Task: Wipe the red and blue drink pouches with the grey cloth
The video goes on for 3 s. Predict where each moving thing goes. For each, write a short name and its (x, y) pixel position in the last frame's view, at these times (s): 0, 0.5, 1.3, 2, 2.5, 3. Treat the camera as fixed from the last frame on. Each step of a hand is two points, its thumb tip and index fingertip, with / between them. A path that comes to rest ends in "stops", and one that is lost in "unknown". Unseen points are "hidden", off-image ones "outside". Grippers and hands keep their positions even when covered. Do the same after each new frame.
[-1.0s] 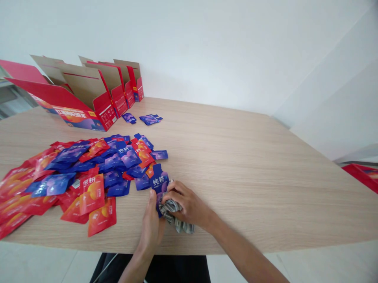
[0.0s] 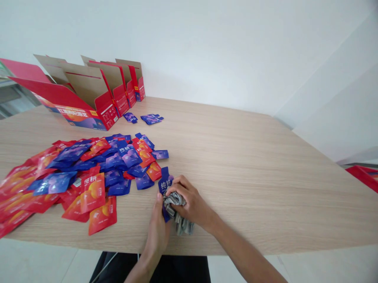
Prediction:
grey striped cloth: (178, 212) (183, 203) (180, 202) (181, 201) (185, 195) (185, 192)
blue drink pouch: (165, 194) (174, 211) (92, 146) (104, 151) hidden hidden
blue drink pouch: (131, 117) (131, 117) (131, 117) (131, 117) (131, 117) (140, 121)
left hand: (161, 192)/(169, 190) (168, 201)/(173, 198) (103, 143)/(82, 134) (106, 141)/(95, 136) unknown
right hand: (169, 202)/(165, 198) (175, 192)/(171, 189) (179, 191)/(173, 186) (178, 189)/(175, 184) (183, 188)/(178, 181) (186, 190)/(180, 181)

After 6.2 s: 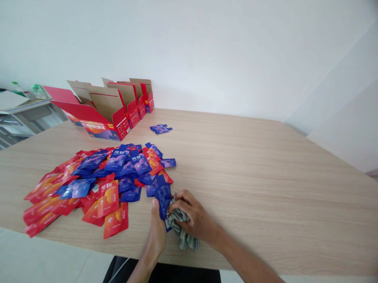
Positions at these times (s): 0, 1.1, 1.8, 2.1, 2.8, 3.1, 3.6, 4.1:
grey striped cloth: (181, 225) (185, 220) (190, 211) (185, 223) (194, 206) (196, 201) stops
blue drink pouch: (164, 201) (170, 203) (180, 212) (167, 196) (180, 209) (166, 151) (155, 148) hidden
left hand: (155, 193)/(171, 197) (169, 200)/(177, 194) (177, 209)/(182, 203) (165, 197)/(175, 194) (185, 209)/(179, 193) (157, 154)/(153, 146) (151, 147)/(146, 144) unknown
right hand: (173, 217)/(168, 214) (176, 208)/(171, 206) (184, 199)/(180, 195) (177, 213)/(171, 210) (191, 192)/(185, 188) (195, 189)/(190, 184) (193, 191)/(188, 185) (197, 193)/(190, 184)

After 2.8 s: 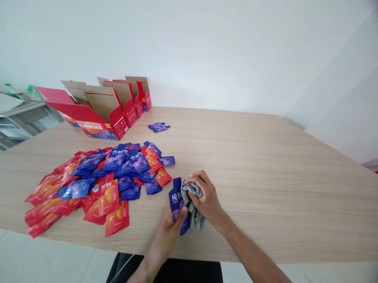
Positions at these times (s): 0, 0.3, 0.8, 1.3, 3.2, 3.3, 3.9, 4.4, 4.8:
grey striped cloth: (193, 202) (195, 197) (194, 198) (196, 197) (187, 209) (190, 206) (185, 222) (197, 198) (202, 195)
blue drink pouch: (178, 205) (153, 152) (147, 149) hidden hidden hidden hidden hidden hidden
blue drink pouch: (157, 127) (157, 127) (157, 127) (157, 127) (178, 185) (182, 192) (161, 188) (184, 217) (178, 207)
left hand: (185, 205)/(178, 190) (156, 152)/(152, 145) (150, 146)/(144, 143) unknown
right hand: (190, 189)/(184, 185) (193, 185)/(189, 181) (192, 188)/(187, 182) (196, 189)/(189, 181) (182, 198)/(178, 195) (185, 193)/(181, 190) (176, 214)/(171, 212) (195, 187)/(190, 183) (201, 184)/(197, 180)

